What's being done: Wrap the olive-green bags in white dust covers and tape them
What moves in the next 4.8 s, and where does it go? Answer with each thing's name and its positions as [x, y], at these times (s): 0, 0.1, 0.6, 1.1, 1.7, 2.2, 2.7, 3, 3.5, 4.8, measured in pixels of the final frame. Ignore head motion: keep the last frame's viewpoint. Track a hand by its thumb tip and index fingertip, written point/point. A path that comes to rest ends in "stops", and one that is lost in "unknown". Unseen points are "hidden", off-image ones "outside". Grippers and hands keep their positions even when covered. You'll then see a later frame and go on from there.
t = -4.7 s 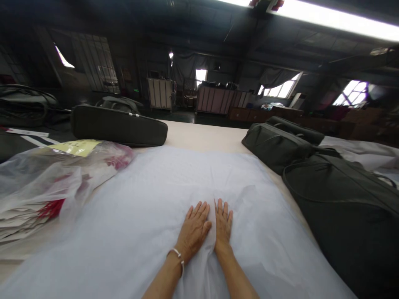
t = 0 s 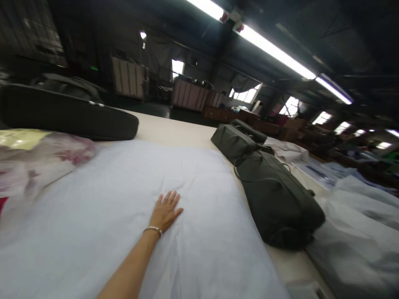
left hand: [179, 208]/[179, 196] [179, 209]/[179, 196] [182, 210]/[179, 196] [181, 211]/[180, 196] [166, 210]/[168, 196] [162, 222]/[161, 205] [148, 239]/[149, 219] outside unknown
right hand: [297, 249]/[290, 243] [265, 236]/[265, 232] [176, 184]/[178, 182] [181, 179]/[187, 176] [180, 238]/[175, 219] [185, 232]/[184, 213] [196, 262]/[195, 238] outside unknown

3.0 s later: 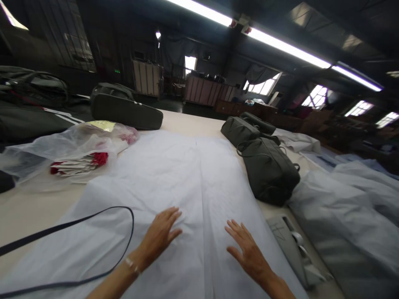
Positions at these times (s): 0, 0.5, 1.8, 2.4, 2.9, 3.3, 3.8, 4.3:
white dust cover: [181, 203] [181, 203] [181, 203] [181, 203] [181, 203] [184, 248] [186, 253] [183, 247]
left hand: [178, 232]/[181, 217] outside outside outside outside outside outside outside
right hand: [230, 249]/[226, 231] outside outside outside outside outside outside outside

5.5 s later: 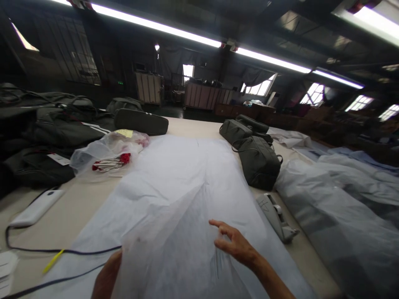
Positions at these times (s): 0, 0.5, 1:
left hand: [129, 246]/[138, 250] [144, 251]/[141, 256] outside
right hand: [216, 243]/[219, 244] [244, 226]/[234, 216] [240, 230]/[232, 225]

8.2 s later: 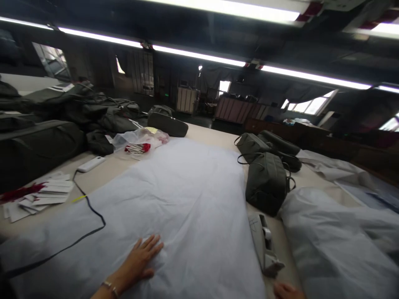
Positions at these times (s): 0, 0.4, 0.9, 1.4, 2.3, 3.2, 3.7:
white dust cover: [184, 203] [184, 203] [184, 203] [184, 203] [184, 203] [176, 195] [178, 195]
left hand: [144, 272]/[163, 245] [149, 276]/[164, 246] [152, 280]/[165, 247] [161, 239]/[166, 219] [147, 237]/[155, 226] [118, 282]/[126, 293] [130, 288]/outside
right hand: [263, 269]/[267, 276] [187, 207]/[190, 204] [188, 213]/[192, 214] [181, 205]/[186, 196] [171, 236]/[173, 214] [143, 280]/[146, 278] outside/[147, 273]

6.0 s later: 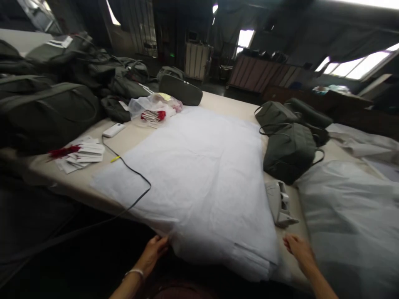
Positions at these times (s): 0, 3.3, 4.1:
left hand: [168, 236]/[168, 235] [178, 214]/[180, 212] [179, 216]/[183, 208]
right hand: [278, 221]/[279, 228] [245, 205]/[245, 203] [202, 192]/[203, 186]

